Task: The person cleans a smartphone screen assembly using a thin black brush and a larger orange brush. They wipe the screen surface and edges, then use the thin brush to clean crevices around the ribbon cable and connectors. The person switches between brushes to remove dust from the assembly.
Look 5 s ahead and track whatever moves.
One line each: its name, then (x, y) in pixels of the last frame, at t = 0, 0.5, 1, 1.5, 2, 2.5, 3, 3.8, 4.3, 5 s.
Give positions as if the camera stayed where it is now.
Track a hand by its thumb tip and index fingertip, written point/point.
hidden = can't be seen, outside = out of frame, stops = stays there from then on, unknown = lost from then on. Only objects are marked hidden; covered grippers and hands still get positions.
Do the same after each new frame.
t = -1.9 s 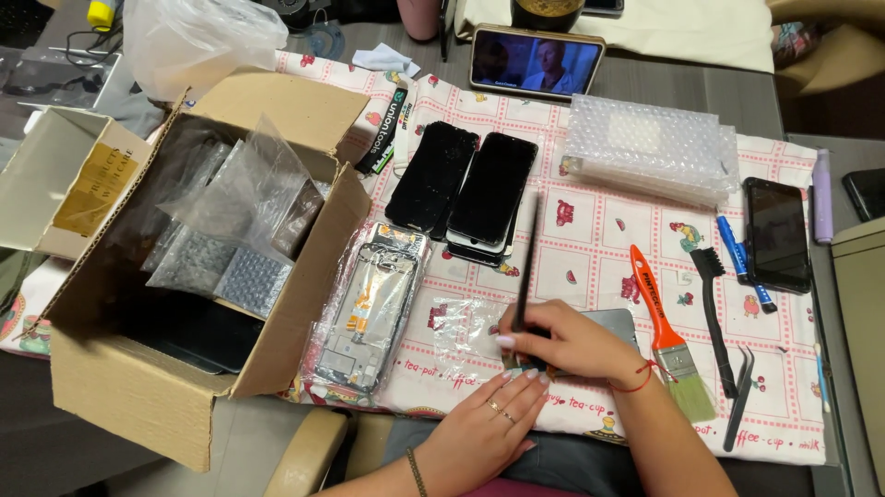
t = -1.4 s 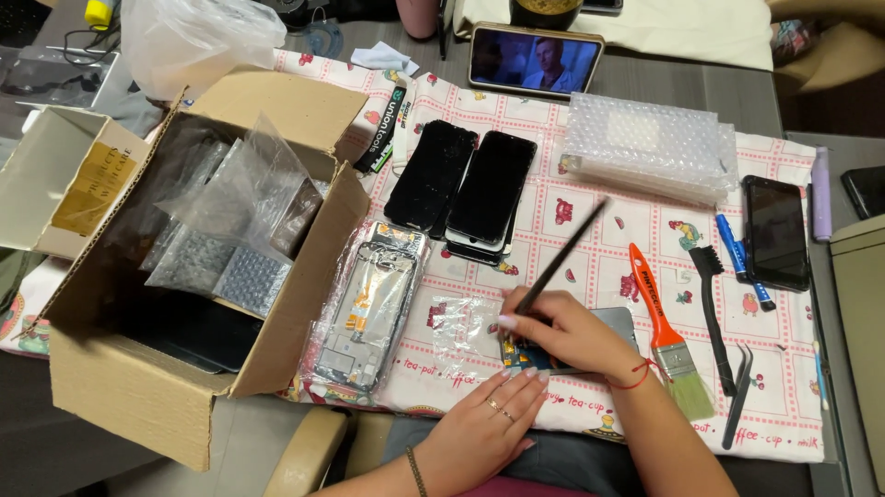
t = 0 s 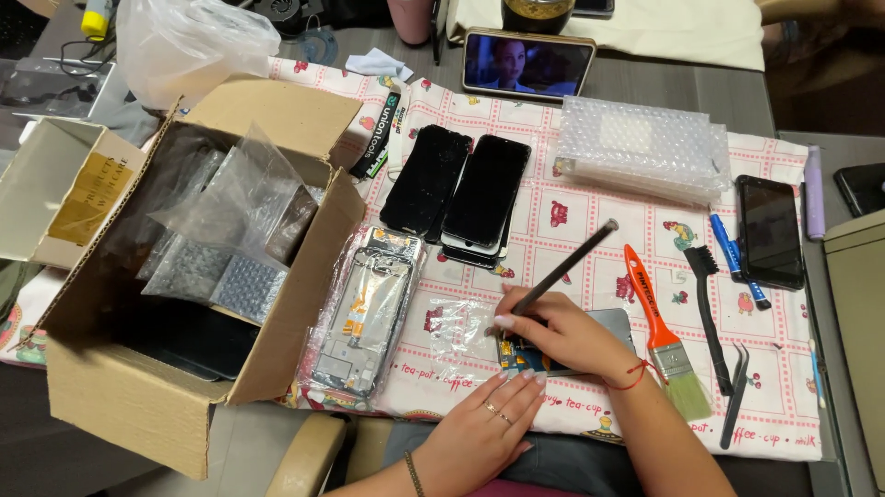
thin black brush: (552, 277) (533, 284) (548, 283) (523, 287) (540, 277) (548, 284) (534, 289) (530, 288) (538, 283) (541, 280)
right hand: (504, 318)/(499, 329) (499, 340)/(502, 350) (498, 329)/(502, 340) (497, 345)/(499, 350) (501, 332)/(502, 343) (506, 323)/(506, 336) (502, 348)/(509, 355) (503, 346)/(505, 349) (500, 330)/(505, 341) (502, 330)/(500, 338)

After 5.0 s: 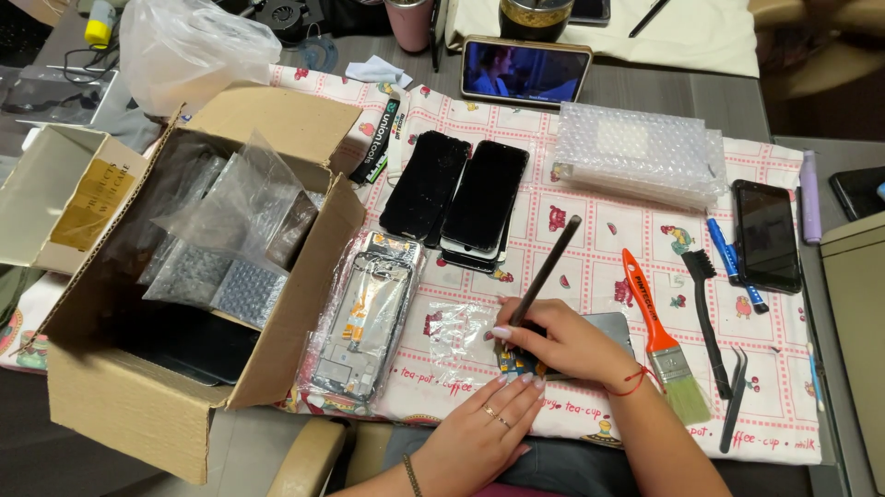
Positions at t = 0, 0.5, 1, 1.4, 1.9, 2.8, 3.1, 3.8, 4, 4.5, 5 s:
thin black brush: (538, 282) (509, 292) (539, 284) (536, 287) (508, 294) (540, 296) (511, 305) (542, 291) (536, 289) (534, 284) (524, 273)
right hand: (500, 332)/(498, 340) (501, 358)/(509, 362) (503, 329)/(502, 339) (500, 333)/(503, 344) (500, 357)/(504, 362) (497, 332)/(499, 342) (503, 363)/(510, 370) (502, 332)/(505, 340) (499, 332)/(506, 342) (504, 323)/(505, 326) (527, 321)/(536, 331)

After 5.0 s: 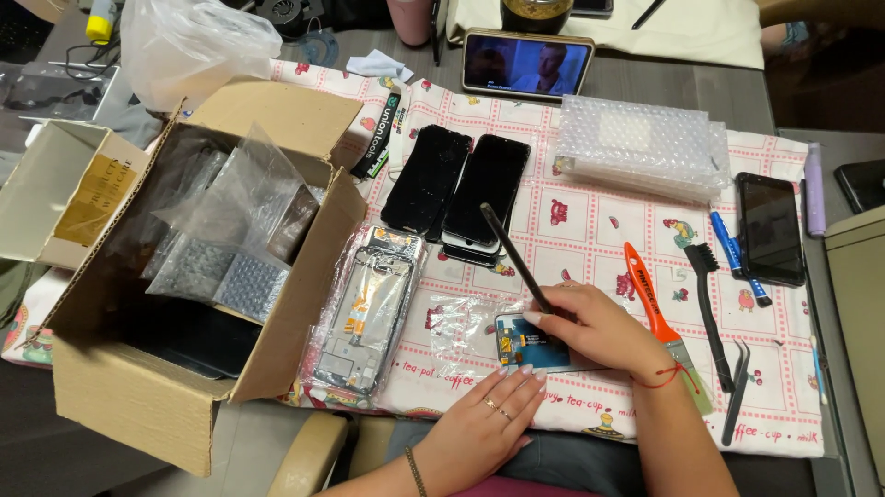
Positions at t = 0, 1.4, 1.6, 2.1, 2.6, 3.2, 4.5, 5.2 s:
thin black brush: (524, 271) (608, 307) (641, 358) (572, 323) (627, 345) (680, 307) (710, 252) (630, 262)
left hand: (529, 436)/(544, 392) (530, 429)/(546, 393) (529, 429)/(545, 393) (530, 428)/(546, 393) (531, 429)/(546, 393) (529, 427)/(546, 393) (535, 434)/(547, 396) (573, 362)/(557, 330)
right hand: (527, 319)/(536, 328) (561, 340)/(561, 347) (533, 350)/(518, 346) (545, 348)/(549, 357) (537, 341)/(529, 342) (609, 326)/(611, 345) (659, 289)/(650, 314) (614, 322)/(583, 331)

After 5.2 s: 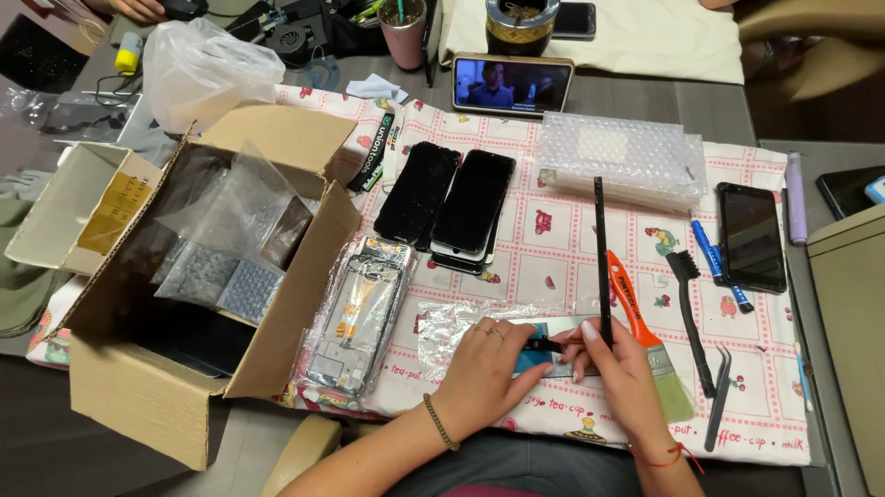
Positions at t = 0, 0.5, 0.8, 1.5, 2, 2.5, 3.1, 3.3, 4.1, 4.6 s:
thin black brush: (603, 269) (561, 308) (505, 327) (532, 311) (543, 295) stops
left hand: (548, 365)/(533, 334) (518, 351)/(506, 363) (497, 359)/(498, 357) (494, 351)/(501, 352) (487, 346)/(488, 355) (484, 341)/(493, 352) (474, 339)/(476, 354) (471, 335)/(465, 346) (477, 344)/(487, 335) (475, 339)/(476, 334)
right hand: (587, 327)/(560, 336) (555, 352)/(554, 358) (512, 377)/(548, 377) (534, 360)/(537, 365) (533, 354)/(541, 357) stops

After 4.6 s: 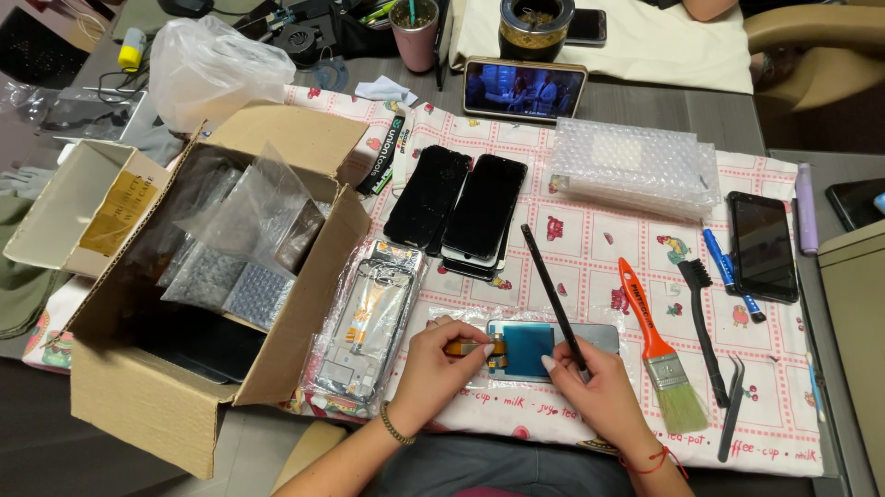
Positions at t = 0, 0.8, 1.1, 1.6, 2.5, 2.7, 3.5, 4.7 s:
left hand: (488, 348)/(488, 342) (466, 351)/(473, 349) (470, 350)/(488, 334) (503, 378)/(510, 360) (493, 372)/(505, 361) (498, 378)/(503, 361) (492, 418)/(503, 362) (502, 427)/(504, 361)

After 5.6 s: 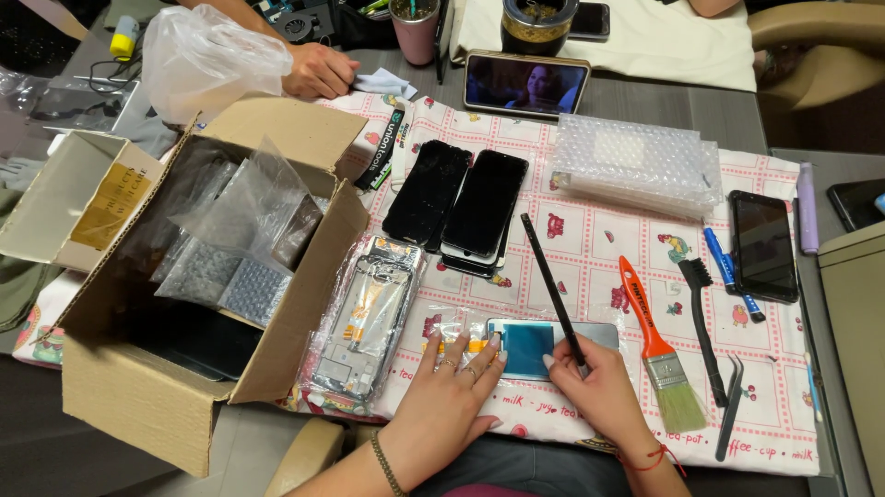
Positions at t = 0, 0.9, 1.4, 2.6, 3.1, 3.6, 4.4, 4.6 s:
thin black brush: (556, 297) (556, 297) (555, 297) (555, 298) (590, 284) (638, 357) (659, 321) (707, 323)
left hand: (496, 422)/(503, 359) (501, 413)/(502, 359) (500, 413)/(502, 359) (501, 412)/(501, 361) (497, 408)/(504, 360) (498, 393)/(499, 364) stops
right hand: (548, 361)/(557, 369) (548, 361)/(556, 368) (548, 361)/(556, 368) (550, 362)/(558, 369) (570, 337)/(560, 353) (537, 329)/(526, 336) (564, 319)/(557, 329) (602, 317)/(598, 323)

